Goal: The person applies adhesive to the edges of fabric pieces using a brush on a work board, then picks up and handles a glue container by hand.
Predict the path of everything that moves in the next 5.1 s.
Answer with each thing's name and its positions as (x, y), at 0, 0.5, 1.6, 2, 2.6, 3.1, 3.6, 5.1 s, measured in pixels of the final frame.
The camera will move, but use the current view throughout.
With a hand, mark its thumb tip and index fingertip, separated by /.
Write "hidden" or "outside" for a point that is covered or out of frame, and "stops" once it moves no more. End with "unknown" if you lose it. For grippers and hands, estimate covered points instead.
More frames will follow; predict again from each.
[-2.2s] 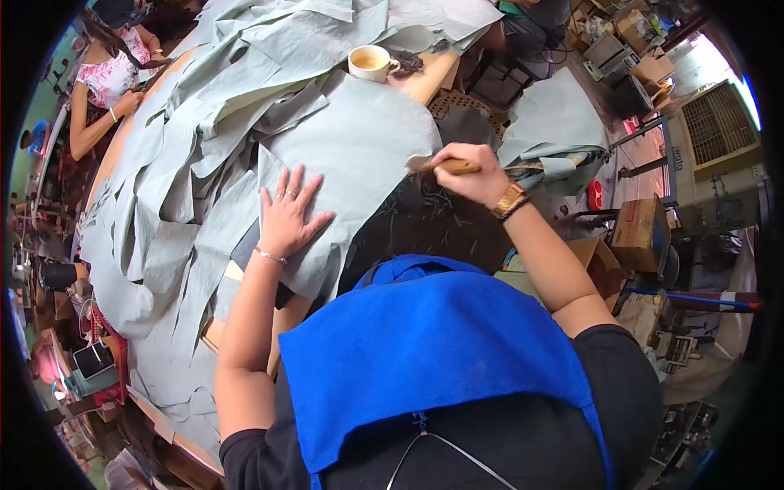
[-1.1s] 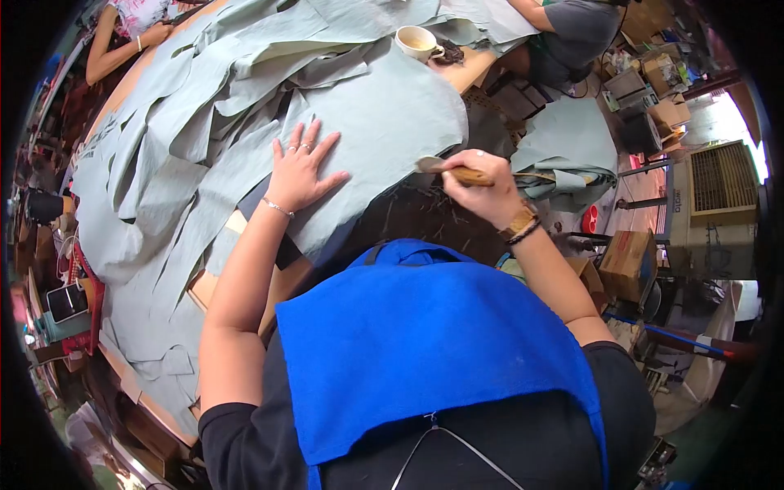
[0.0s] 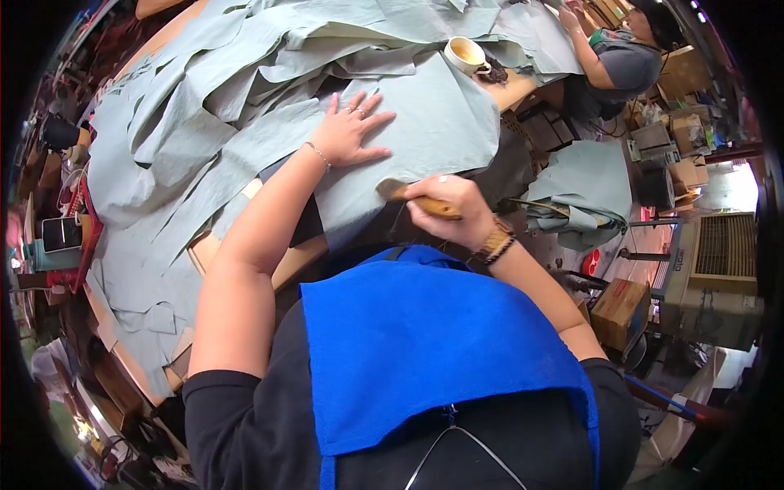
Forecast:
wooden-handled glue brush: (420, 201) (430, 209) (412, 111) (342, 117) (388, 118) (462, 122) (457, 112) (511, 38)
grey-green fabric piece: (410, 137) (412, 140) (188, 251) (229, 401) (293, 389) (293, 389) hidden hidden
grey-green fabric piece: hidden hidden hidden hidden (138, 306) (139, 289) (348, 160) (412, 138)
left hand: (387, 154)/(391, 113) (392, 146)/(401, 108) (127, 322)/(123, 318) (275, 474)/(269, 476) (201, 325)/(183, 329) (182, 257)/(182, 264) (374, 136)/(364, 115) (382, 180)/(358, 132)
right hand: (417, 207)/(416, 197) (428, 218)/(426, 208) (421, 111)/(408, 101) (343, 115)/(329, 109) (383, 125)/(375, 114) (464, 125)/(460, 108) (427, 135)/(446, 115) (499, 36)/(501, 39)

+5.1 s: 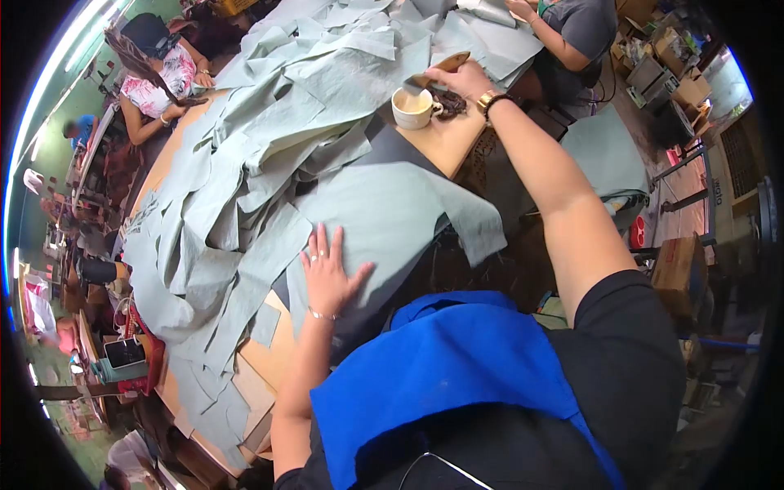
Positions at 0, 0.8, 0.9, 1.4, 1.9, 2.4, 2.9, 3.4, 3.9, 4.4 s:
wooden-handled glue brush: (441, 69) (518, 146) (504, 184) (496, 208) (495, 210) (482, 213) (472, 220) (481, 227) (426, 267) (437, 269)
grey-green fabric piece: (380, 220) (386, 221) (387, 223) (389, 222) (393, 218) (397, 214) (389, 217) (380, 221) (371, 224) (365, 229)
right hand: (426, 75)/(434, 74) (510, 144)/(510, 139) (494, 187)/(496, 180) (490, 211)/(491, 203) (489, 216)/(489, 208) (480, 219)/(479, 213) (466, 226)/(465, 218) (478, 231)/(479, 225) (423, 273)/(423, 266) (431, 274)/(432, 265)

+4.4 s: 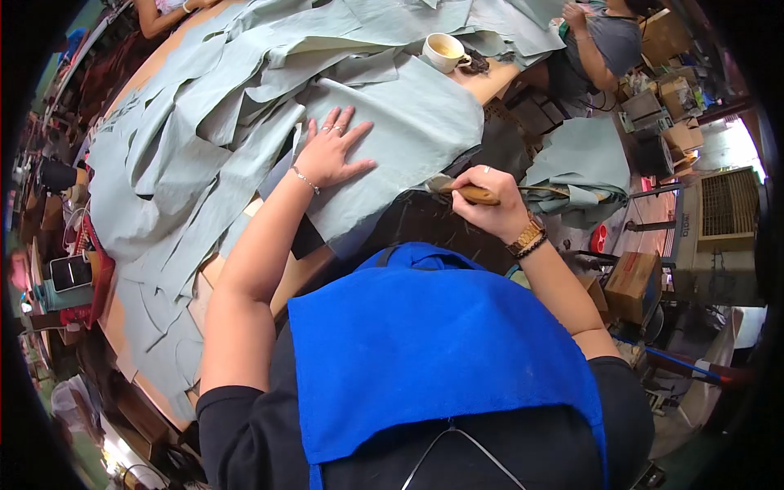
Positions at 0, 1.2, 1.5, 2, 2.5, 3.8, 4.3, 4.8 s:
wooden-handled glue brush: (463, 191) (406, 206) (482, 177) (581, 153) (571, 148) (538, 98) (474, 112) (462, 119)
grey-green fabric piece: (398, 135) (400, 144) (398, 139) (396, 43) (366, 10) (338, 12) stops
grey-green fabric piece: hidden hidden (130, 283) (130, 283) (130, 283) (63, 297) (319, 130) (346, 133)
left hand: (372, 167)/(368, 125) (386, 145)/(389, 104) (366, 120)/(352, 102) outside outside (114, 242)/(95, 220) (361, 191)/(347, 165) (332, 176)/(324, 141)
right hand: (455, 194)/(459, 186) (408, 215)/(402, 205) (479, 182)/(479, 173) (581, 155)/(582, 150) (573, 151)/(571, 143) (529, 94)/(518, 78) (442, 136)/(465, 111) (446, 142)/(455, 128)

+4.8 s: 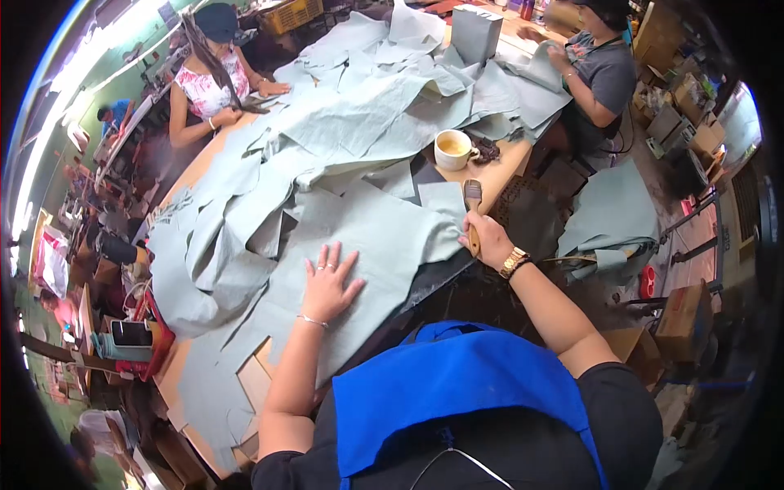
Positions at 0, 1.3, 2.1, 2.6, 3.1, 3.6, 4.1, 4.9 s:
wooden-handled glue brush: (473, 218) (487, 152) (508, 247) (529, 241) (514, 258) (501, 268) (495, 283) (428, 313)
grey-green fabric piece: (368, 251) (409, 255) (420, 254) (426, 252) (428, 254) (426, 247) (414, 250) (411, 251)
left hand: (362, 284)/(354, 254) (391, 304)/(369, 270) (399, 289)/(379, 254) (403, 266)/(391, 230) (411, 233)/(405, 202) (412, 273)/(395, 237) (401, 287)/(386, 247) (404, 283)/(389, 242)
right hand: (461, 243)/(467, 229) (478, 161)/(485, 154) (505, 253)/(505, 245) (523, 247)/(522, 240) (511, 263)/(511, 257) (498, 273)/(498, 267) (490, 286)/(492, 279) (426, 320)/(424, 311)

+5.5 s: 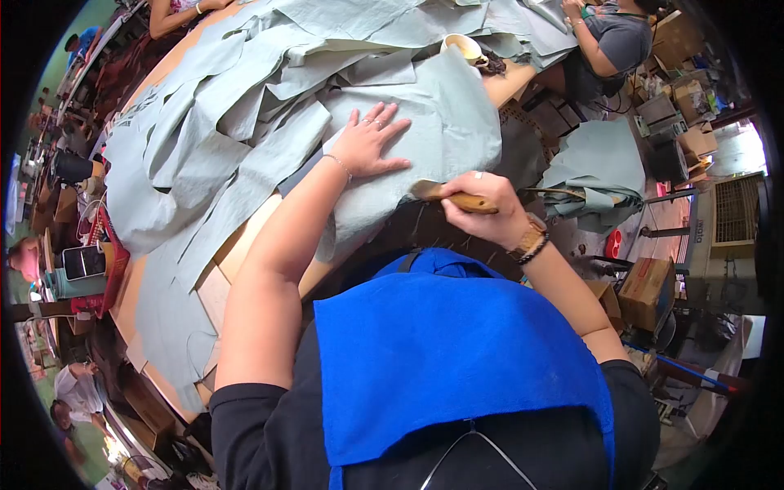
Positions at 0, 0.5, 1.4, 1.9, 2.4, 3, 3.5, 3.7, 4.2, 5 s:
wooden-handled glue brush: (453, 197) (419, 210) (610, 186) (584, 159) (540, 114) (504, 97) (540, 94) (543, 92) (545, 74) (483, 102)
grey-green fabric piece: (423, 135) (420, 135) outside (277, 37) (206, 110) (206, 110) (206, 110) (206, 110) hidden hidden
grey-green fabric piece: (172, 325) (172, 325) (172, 325) (172, 325) (172, 325) (172, 325) (172, 325) (152, 328) hidden (347, 186)
right hand: (446, 204)/(445, 195) (419, 222)/(417, 211) (613, 190)/(613, 183) (586, 162)/(586, 156) (541, 115)/(538, 105) (503, 100)/(497, 90) (538, 104)/(537, 90) (537, 102)/(537, 87) (542, 89)/(541, 73) (454, 127)/(471, 107)

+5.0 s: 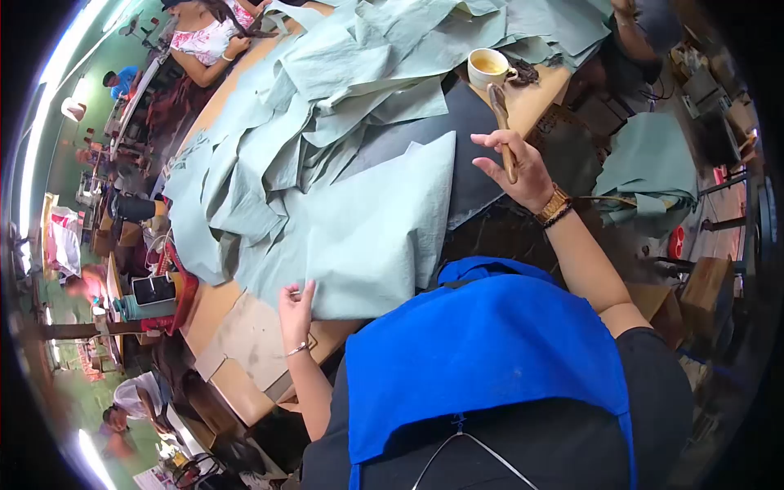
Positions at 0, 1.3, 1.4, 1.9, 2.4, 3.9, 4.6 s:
wooden-handled glue brush: (503, 132) (531, 137) (500, 138) (460, 147) (562, 99) (541, 89) (566, 178)
grey-green fabric piece: (380, 233) (530, 204) (429, 196) (304, 287) (463, 164) (457, 172) (451, 171)
left hand: (311, 282)/(299, 288) (200, 157)/(206, 139) (153, 183)/(150, 165) (84, 375)/(74, 356) (390, 180)/(366, 143) (436, 212)/(406, 170) (451, 203)/(422, 161)
right hand: (478, 163)/(491, 141) (495, 211)/(515, 150) (466, 204)/(483, 145) (421, 220)/(452, 165) (537, 111)/(553, 106) (532, 95)/(532, 93) (559, 182)/(562, 176)

